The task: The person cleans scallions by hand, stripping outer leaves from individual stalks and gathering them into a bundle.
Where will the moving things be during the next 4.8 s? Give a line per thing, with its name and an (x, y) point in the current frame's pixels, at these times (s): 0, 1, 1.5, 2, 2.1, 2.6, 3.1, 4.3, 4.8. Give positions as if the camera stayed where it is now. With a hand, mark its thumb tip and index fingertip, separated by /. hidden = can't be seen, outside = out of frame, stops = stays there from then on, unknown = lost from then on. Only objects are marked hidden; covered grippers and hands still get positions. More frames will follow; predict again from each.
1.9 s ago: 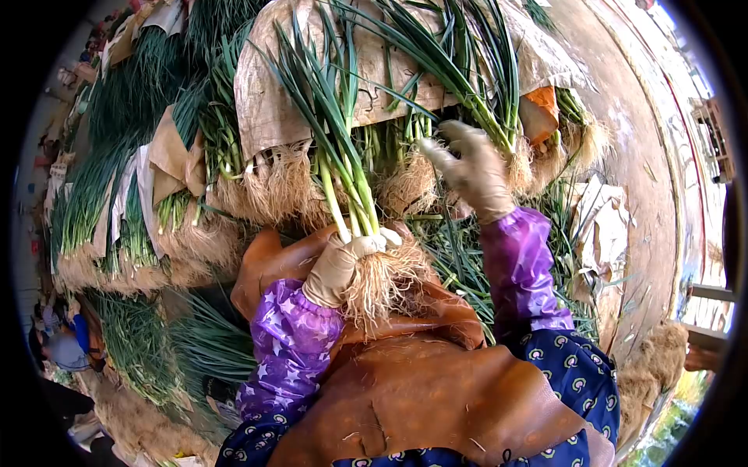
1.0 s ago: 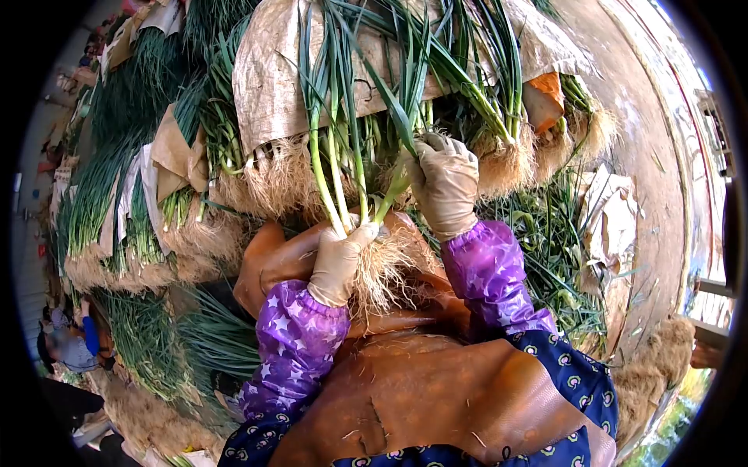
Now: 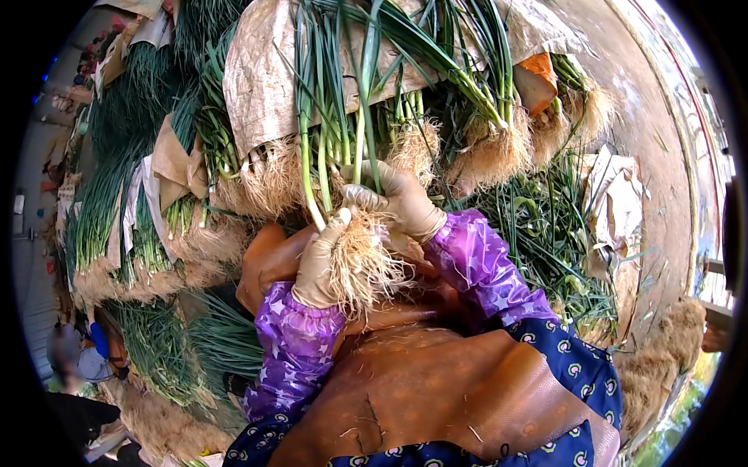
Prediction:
bundle of cleaned scallions: (335, 163) (338, 169) (375, 173) (366, 146) (354, 151) (355, 165) (322, 155) (350, 171) (308, 174)
small clump of scallions: (456, 72) (456, 72) (456, 72) (456, 72) (455, 73) (381, 151) (354, 144) (374, 148) hidden
left hand: (345, 218)/(359, 213) (334, 237)/(362, 233) (398, 262)/(405, 243) (394, 230)/(398, 214) (385, 229)/(394, 210) (377, 243)/(384, 223) (333, 223)/(344, 209) (363, 255)/(379, 230) (342, 247)/(359, 227)
right hand: (351, 194)/(340, 173) (361, 183)/(350, 196) (406, 219)/(404, 201) (418, 161)/(430, 144) (480, 135)/(494, 127) (411, 188)/(419, 152) (397, 298)/(402, 306) (372, 199)/(365, 197) (427, 170)/(422, 172)

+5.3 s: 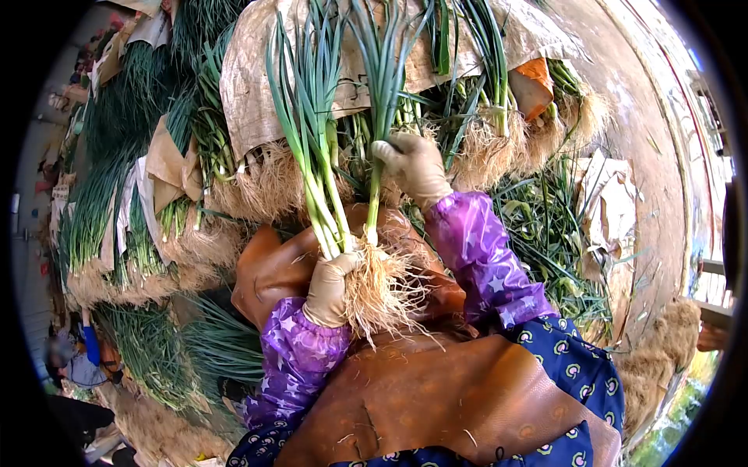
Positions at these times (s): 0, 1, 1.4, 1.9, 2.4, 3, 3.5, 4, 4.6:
bundle of cleaned scallions: (325, 187) (337, 189) (325, 185) (355, 178) (347, 186) (348, 180) (334, 181) (343, 177) (342, 182)
long scallion leaf: hidden hidden (384, 143) (445, 197) (427, 151) stops
left hand: (359, 254)/(368, 240) (364, 258)/(381, 242) (349, 242)/(361, 231) (391, 245)/(393, 227) (383, 266)/(383, 234) (388, 247)/(382, 221) (375, 245)/(368, 221) (378, 248)/(369, 230) (376, 241)/(370, 218)
right hand: (376, 145)/(377, 150) (366, 193)/(364, 199) (379, 174)/(372, 178) (472, 267)/(465, 268) (390, 253)/(378, 236) (381, 227)/(365, 194) (386, 233)/(372, 224) (378, 221)/(365, 200) (392, 250)/(385, 216)

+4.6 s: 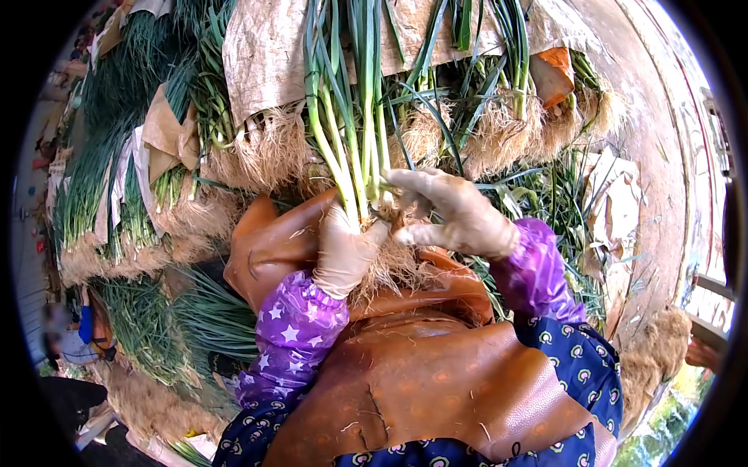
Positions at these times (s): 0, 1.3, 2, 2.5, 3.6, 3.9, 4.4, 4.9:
bundle of cleaned scallions: (351, 152) (375, 151) (350, 74) (398, 89) (358, 117) (352, 114) stops
small clump of scallions: (518, 58) (518, 58) (518, 58) (414, 92) (400, 103) (393, 104) hidden hidden
thin single scallion: hidden hidden hidden hidden hidden hidden (412, 98) (446, 91)
left hand: (385, 218)/(379, 192) (393, 263)/(405, 239) (376, 151)/(379, 132) (420, 169)/(425, 160) (377, 199)/(391, 191) (370, 193)/(379, 186) (377, 188)/(382, 177) (367, 189)/(380, 170)
right hand: (403, 229)/(397, 191) (396, 202)/(390, 174) (498, 240)/(505, 218) (444, 177)/(456, 168) (395, 128)/(392, 128) (394, 103)/(386, 108) (409, 111)/(398, 123) (448, 97)/(415, 100)

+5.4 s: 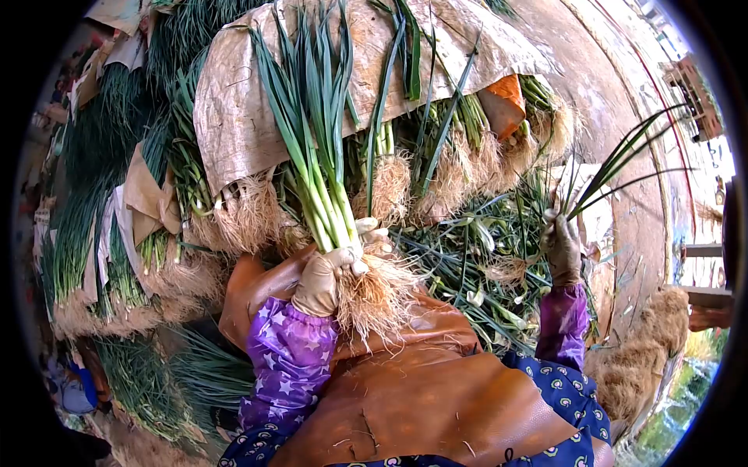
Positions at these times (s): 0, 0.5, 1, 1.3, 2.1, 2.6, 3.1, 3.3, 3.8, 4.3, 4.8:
bundle of cleaned scallions: (323, 187) (326, 188) (337, 189) (339, 184) (317, 193) (331, 191) (248, 190) (227, 183) (241, 181) (234, 191) (261, 188)
beige woven sack: (356, 72) (356, 72) (356, 72) (356, 72) (356, 72) (356, 72) (356, 72) (356, 72) (368, 38) (460, 88) (631, 186)
thin single scallion: (575, 210) (549, 248) (549, 248) (552, 234) (370, 158) (380, 165) hidden hidden hidden hidden hidden
left hand: (354, 256)/(366, 223) (345, 274)/(365, 248) (352, 261)/(368, 240) (355, 264)/(369, 243) (336, 266)/(357, 244) (350, 262)/(371, 234) (296, 259)/(296, 226) (278, 249)/(281, 221) (286, 248)/(291, 219) (277, 246)/(286, 218) (285, 232)/(293, 213)
right hand: (555, 227)/(547, 222) (368, 233)/(341, 254) (525, 263)/(533, 276) (526, 240)/(524, 246) (391, 205)/(385, 216) (381, 192)/(388, 166) (440, 119)/(442, 103) (431, 108)/(417, 81) (392, 67)/(390, 58) (611, 88)/(611, 82) (646, 192)/(647, 190)

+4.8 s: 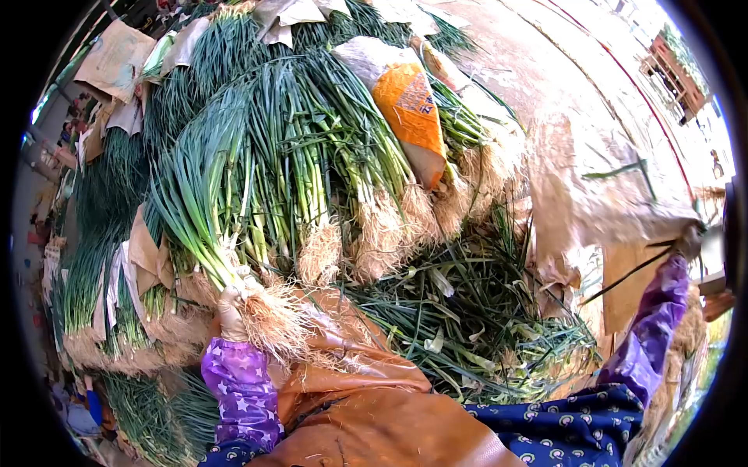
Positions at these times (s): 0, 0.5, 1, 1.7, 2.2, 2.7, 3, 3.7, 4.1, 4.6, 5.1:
bundle of cleaned scallions: (213, 257) (214, 246) (187, 240) (146, 289) (160, 285) (225, 282) (227, 293) (228, 293) (236, 298) (241, 293) (245, 293)
beige woven sack: (596, 198) (553, 225) (535, 237) stops
handful of untrimmed scallions: (234, 193) (234, 193) (234, 193) (234, 193) (310, 142) (316, 194) stops
left hand: (231, 289)/(239, 275) (238, 290)/(243, 279) (206, 276)/(213, 263) (169, 326)/(176, 305) (183, 327)/(191, 304) (250, 330)/(260, 316) (252, 337)/(262, 317) (256, 341)/(266, 325) (258, 347)/(269, 331) (265, 341)/(277, 326) (266, 339)/(276, 318)
right hand: (614, 199)/(615, 196) (525, 240)/(532, 242) (476, 309)/(476, 297) (226, 280)/(243, 259) (339, 169)/(335, 161) (351, 231)/(355, 224) (274, 283)/(280, 279) (263, 278)/(269, 279) (279, 264)/(266, 267) (280, 257)/(277, 269) (289, 272)/(298, 272)

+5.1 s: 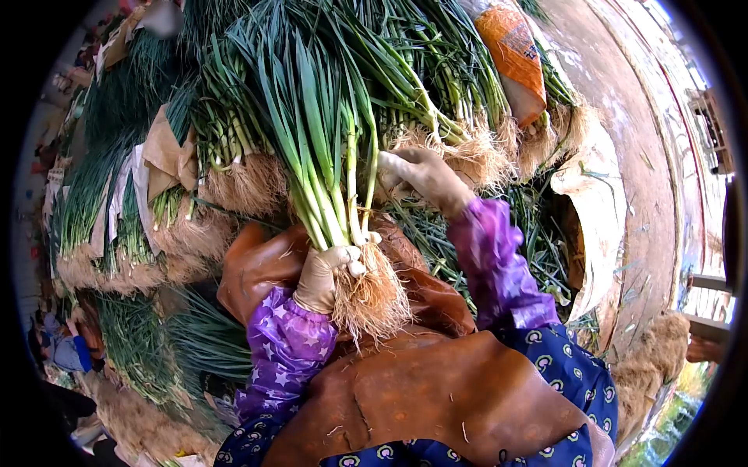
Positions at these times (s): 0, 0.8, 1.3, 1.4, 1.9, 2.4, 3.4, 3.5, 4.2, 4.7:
bundle of cleaned scallions: (327, 187) (312, 188) (317, 186) (312, 185) (309, 183) (301, 191) (310, 191) stops
left hand: (350, 250)/(360, 225) (351, 249)/(348, 226) (346, 242)/(346, 217) (345, 248)/(345, 223) (336, 243)/(338, 221) (331, 246)/(339, 222) (344, 251)/(341, 231) (344, 249)/(343, 227) (331, 243)/(338, 225) (339, 245)/(346, 229)
right hand: (389, 171)/(392, 175) (340, 167)/(356, 166) (375, 213)/(383, 191) (344, 218)/(357, 215) (452, 262)/(450, 260) (339, 182)/(332, 189) (345, 216)/(348, 213) (360, 217)/(359, 230) (363, 220)/(360, 211) (319, 264)/(309, 245)

